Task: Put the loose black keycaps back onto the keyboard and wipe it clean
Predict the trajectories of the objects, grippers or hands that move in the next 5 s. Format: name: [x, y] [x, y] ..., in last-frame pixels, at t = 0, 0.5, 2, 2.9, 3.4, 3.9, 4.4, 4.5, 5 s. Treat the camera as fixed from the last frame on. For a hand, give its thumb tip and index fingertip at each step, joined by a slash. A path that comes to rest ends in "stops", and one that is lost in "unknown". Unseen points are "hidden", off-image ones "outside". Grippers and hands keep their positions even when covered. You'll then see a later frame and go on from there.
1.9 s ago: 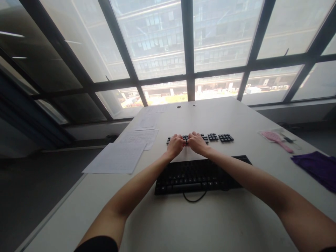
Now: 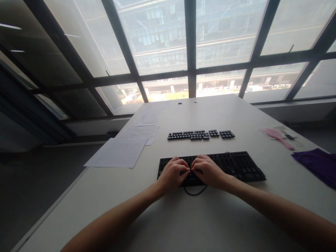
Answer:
black keycap: hidden hidden [191, 139] [198, 168] [198, 169] [199, 170] [198, 170] [198, 170] hidden
black keycap: hidden hidden [194, 138] [201, 167] [201, 169] [201, 170] [201, 170] [202, 170] hidden
left hand: [190, 172]/[191, 174] [190, 173]/[191, 178] [191, 140]/[193, 141] [198, 169]/[200, 168] [198, 170]/[200, 171] [199, 171]/[201, 174] [199, 172]/[200, 176] [199, 171]/[200, 175] [197, 138]/[199, 137]
right hand: [194, 170]/[192, 175] [194, 172]/[195, 177] [194, 138]/[194, 142] [204, 168]/[202, 170] [203, 169]/[202, 171] [203, 171]/[202, 175] [202, 172]/[203, 176] [202, 171]/[202, 175] [203, 137]/[202, 138]

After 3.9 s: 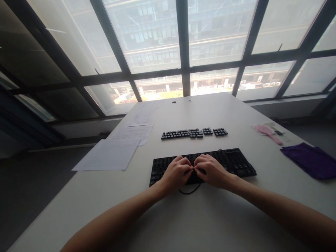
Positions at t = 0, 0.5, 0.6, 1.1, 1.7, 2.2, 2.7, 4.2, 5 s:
black keycap: hidden hidden hidden hidden [191, 137] [200, 163] [200, 165] hidden hidden
black keycap: hidden hidden hidden hidden [194, 137] [204, 161] [203, 165] hidden hidden
left hand: [193, 170]/[195, 173] [192, 171]/[194, 175] [192, 170]/[194, 174] [191, 137]/[193, 136] [191, 138]/[193, 140] [199, 163]/[200, 163] [199, 166]/[201, 166] [200, 170]/[204, 168] [202, 170]/[205, 168]
right hand: [196, 170]/[196, 174] [196, 171]/[197, 175] [196, 170]/[196, 174] [197, 135]/[196, 137] [194, 138]/[194, 141] [205, 161]/[204, 162] [205, 166]/[204, 168] [205, 147]/[204, 149] [200, 138]/[200, 140]

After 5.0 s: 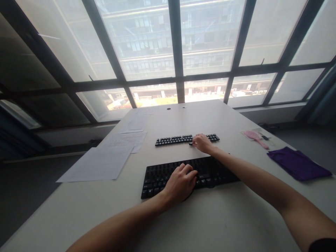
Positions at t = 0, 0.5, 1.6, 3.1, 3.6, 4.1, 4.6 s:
wide black keycap: [192, 143] [202, 162] [205, 171] hidden hidden hidden hidden
black keycap: hidden hidden hidden hidden [210, 140] [211, 141] [225, 166]
black keycap: hidden hidden hidden hidden [213, 139] [213, 140] [229, 164]
left hand: [195, 177]/[198, 174] [195, 176]/[198, 173] [199, 180]/[205, 170] [201, 157]/[202, 154] [211, 141]/[211, 141] [212, 142]/[212, 142] [226, 166]/[225, 165]
right hand: [194, 144]/[194, 146] [205, 162]/[204, 163] [207, 170]/[205, 174] [217, 147]/[213, 147] [213, 140]/[212, 141] [214, 141]/[213, 144] [231, 165]/[230, 166]

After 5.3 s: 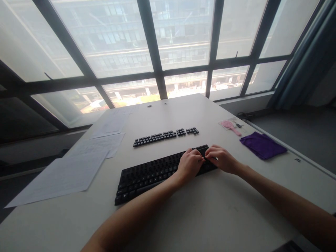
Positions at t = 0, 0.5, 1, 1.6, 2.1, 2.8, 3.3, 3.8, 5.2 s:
black keycap: hidden hidden hidden [194, 132] [202, 146] [209, 155] [209, 159] [210, 159] hidden
long black keycap: hidden hidden hidden [196, 131] [204, 134] [213, 151] [213, 155] [214, 157] [214, 159]
left hand: [204, 161]/[205, 162] [204, 161]/[205, 163] [197, 143]/[198, 140] [195, 134]/[195, 136] [202, 144]/[202, 143] [209, 155]/[210, 156] [210, 159]/[212, 162] [210, 160]/[213, 163] [218, 173]/[212, 165]
right hand: [208, 157]/[207, 162] [208, 160]/[208, 163] [206, 140]/[203, 139] [196, 131]/[196, 132] [206, 136]/[204, 136] [214, 152]/[213, 152] [213, 155]/[211, 155] [215, 156]/[213, 157] [214, 158]/[214, 161]

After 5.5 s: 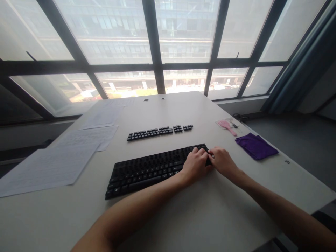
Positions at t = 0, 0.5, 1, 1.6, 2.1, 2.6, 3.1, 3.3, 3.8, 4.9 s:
black keyboard: [163, 167] [162, 169] [163, 168] [161, 170] [153, 171] stops
black keycap: hidden hidden hidden hidden hidden [129, 142] [119, 152] [106, 176] [109, 182] [112, 183]
black keycap: hidden hidden hidden hidden hidden [133, 141] [130, 145] [121, 158] [119, 178] [118, 181]
left hand: [211, 167]/[208, 158] [212, 166]/[207, 157] [194, 146]/[192, 142] [122, 170]/[126, 165] [126, 143]/[127, 141] [129, 145]/[131, 144] [120, 154]/[121, 152] [105, 177]/[108, 175] [112, 181]/[114, 180] [112, 186]/[116, 188]
right hand: [210, 154]/[209, 157] [210, 152]/[209, 157] [216, 149]/[211, 147] [207, 151]/[206, 148] [151, 135]/[149, 138] [133, 141]/[134, 143] [130, 144]/[130, 145] [123, 158]/[121, 159] [123, 178]/[121, 180] [121, 180]/[121, 187]

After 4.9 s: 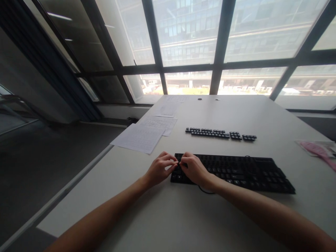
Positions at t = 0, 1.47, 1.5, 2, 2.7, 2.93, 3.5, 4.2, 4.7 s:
black keycap: hidden hidden hidden hidden hidden hidden [192, 134] [187, 160] [186, 163]
black keycap: hidden hidden hidden hidden hidden hidden [195, 134] [192, 159] [190, 162]
left hand: [177, 165]/[178, 168] [177, 164]/[179, 167] [177, 164]/[180, 167] [177, 166]/[180, 166] [175, 157]/[177, 159] [182, 141]/[184, 139] [192, 135]/[193, 135] [185, 160]/[187, 159] [185, 163]/[188, 164]
right hand: [182, 164]/[182, 169] [184, 163]/[183, 168] [184, 164]/[183, 168] [183, 165]/[182, 170] [184, 161]/[181, 164] [198, 139]/[195, 139] [195, 134]/[195, 137] [193, 159]/[192, 160] [191, 164]/[190, 166]

